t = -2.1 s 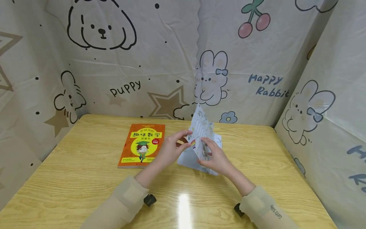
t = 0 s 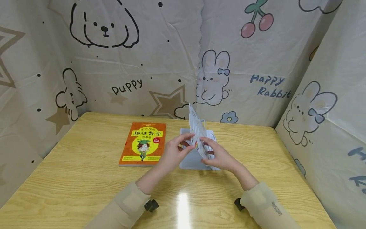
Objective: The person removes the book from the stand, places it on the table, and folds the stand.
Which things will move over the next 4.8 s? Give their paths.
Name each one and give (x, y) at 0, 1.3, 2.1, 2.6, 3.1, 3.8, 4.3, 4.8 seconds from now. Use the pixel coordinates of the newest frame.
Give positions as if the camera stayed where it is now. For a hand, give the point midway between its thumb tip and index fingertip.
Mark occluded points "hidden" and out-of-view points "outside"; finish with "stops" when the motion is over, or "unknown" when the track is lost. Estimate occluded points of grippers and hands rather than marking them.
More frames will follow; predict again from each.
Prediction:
light blue folding book stand: (198, 140) (198, 142) (202, 142) (206, 142) stops
left hand: (194, 140) (180, 137) (182, 136) (187, 136) (190, 139) (190, 141) (190, 142) (191, 144)
right hand: (199, 148) (188, 138) (198, 136) (210, 134) (217, 133) stops

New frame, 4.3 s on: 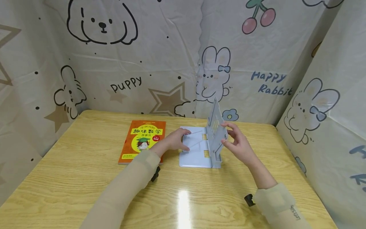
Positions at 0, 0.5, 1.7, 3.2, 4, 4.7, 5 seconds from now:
light blue folding book stand: (209, 140) (209, 140) (208, 140) (208, 140) (206, 141) (202, 141) (200, 140)
left hand: (190, 140) (191, 142) (191, 144) (209, 123) (211, 120) (200, 122) (193, 124)
right hand: (220, 132) (220, 132) (220, 132) (216, 131) (210, 132) (216, 134) (217, 138)

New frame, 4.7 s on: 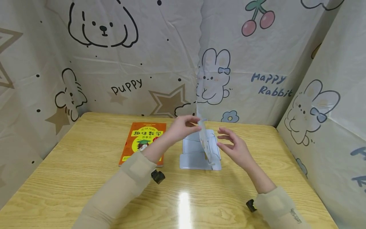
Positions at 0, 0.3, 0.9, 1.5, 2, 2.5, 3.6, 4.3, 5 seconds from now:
light blue folding book stand: (202, 142) (200, 142) (198, 141) (196, 143) (194, 145) (195, 147) stops
left hand: (200, 124) (193, 125) (184, 130) (176, 135) (172, 139) (173, 146) (173, 152) stops
right hand: (217, 135) (217, 139) (217, 143) (214, 147) (213, 152) (216, 153) (218, 154) (218, 153) (216, 151)

